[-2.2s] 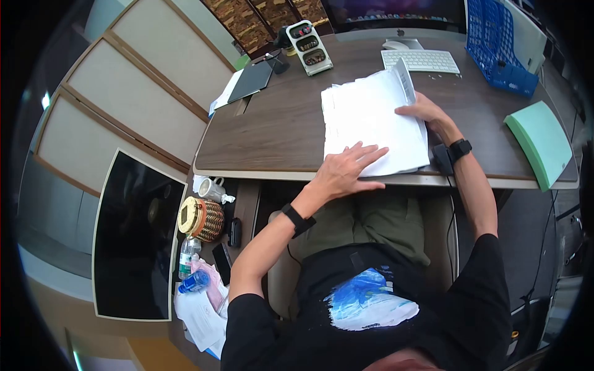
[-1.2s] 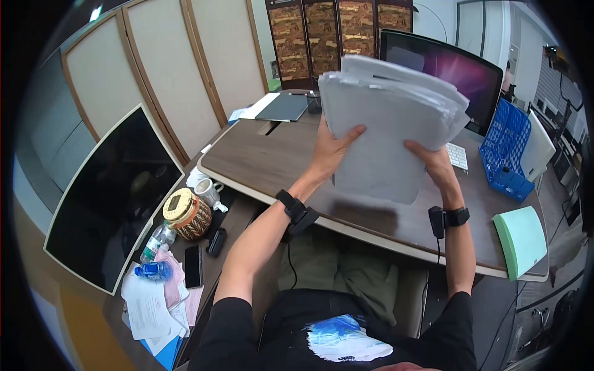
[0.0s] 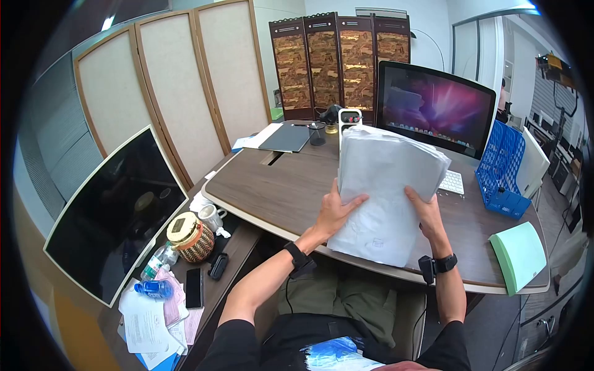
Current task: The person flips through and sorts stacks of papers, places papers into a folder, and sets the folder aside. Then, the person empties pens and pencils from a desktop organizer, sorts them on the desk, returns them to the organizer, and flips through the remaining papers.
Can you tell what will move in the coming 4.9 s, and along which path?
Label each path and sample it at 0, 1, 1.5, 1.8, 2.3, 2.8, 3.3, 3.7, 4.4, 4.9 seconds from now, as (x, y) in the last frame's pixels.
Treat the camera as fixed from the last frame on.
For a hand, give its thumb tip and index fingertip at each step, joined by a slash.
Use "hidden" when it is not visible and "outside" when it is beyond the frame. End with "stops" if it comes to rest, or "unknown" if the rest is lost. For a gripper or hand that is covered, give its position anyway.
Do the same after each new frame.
thick stack of white papers: (386, 195) (384, 212) (369, 247) (368, 273) (368, 211) (372, 216) (377, 218) (380, 222) (374, 222) (370, 224)
blank white paper sheet: hidden hidden hidden hidden (370, 209) (371, 214) (374, 214) (324, 205) (310, 204) (310, 204)
paper sheet with red text: hidden hidden hidden hidden hidden hidden hidden (378, 219) (371, 218) (365, 221)
left hand: (366, 197)/(348, 180) (351, 240)/(340, 225) (315, 238)/(314, 219) (331, 247)/(338, 226) (344, 193)/(343, 194) (343, 210)/(338, 209) (342, 213)/(337, 209) (297, 207)/(292, 204) (340, 222)/(330, 214) (339, 225)/(331, 217)
right hand: (403, 194)/(405, 183) (413, 230)/(398, 221) (465, 206)/(412, 208) (398, 237)/(377, 240) (388, 204)/(383, 203) (396, 204)/(391, 206) (394, 204)/(393, 203) (394, 208)/(391, 204) stops

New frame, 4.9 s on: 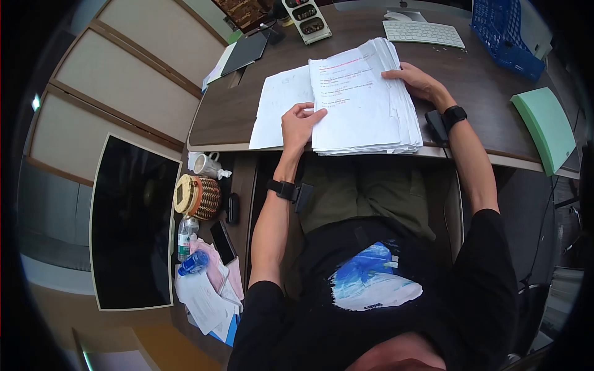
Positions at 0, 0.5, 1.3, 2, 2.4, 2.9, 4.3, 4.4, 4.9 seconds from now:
thick stack of white papers: (363, 100) (362, 99) (375, 101) (365, 98) stops
paper sheet with red text: (355, 98) (352, 96) (303, 92) (287, 106) (279, 105) stops
left hand: (325, 113)/(314, 108) (320, 110)/(313, 106) (274, 104)/(271, 102) (282, 111)/(274, 107) (320, 114)/(315, 113) stops

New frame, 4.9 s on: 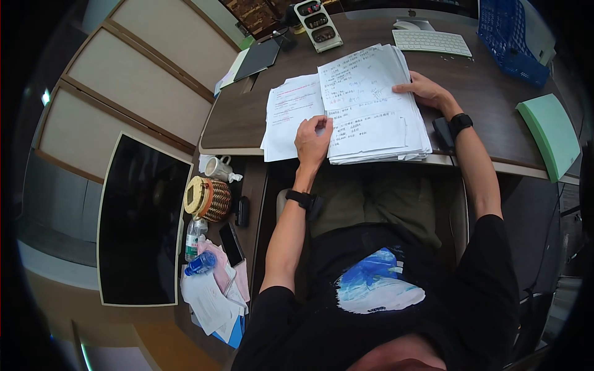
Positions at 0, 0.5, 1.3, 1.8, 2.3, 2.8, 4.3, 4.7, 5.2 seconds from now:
right hand: (392, 89)/(388, 79) (392, 89)/(388, 80) (391, 87)/(388, 79) (331, 152)/(334, 144) (256, 253)/(266, 246) (260, 244)/(272, 235) (263, 242)/(275, 232) stops

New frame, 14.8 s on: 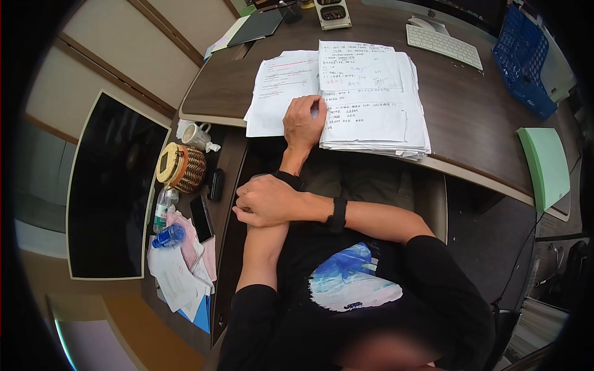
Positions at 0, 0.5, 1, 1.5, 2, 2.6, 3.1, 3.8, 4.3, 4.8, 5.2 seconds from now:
right hand: (241, 213)/(253, 207) (299, 262)/(307, 258) (318, 292)/(302, 273) (392, 133)/(385, 133) (419, 52)/(414, 54) (416, 63)/(416, 62) (410, 59)/(414, 55) (405, 61)/(410, 54) (402, 60)/(406, 48) (407, 54)/(401, 58) (403, 60)/(398, 63)

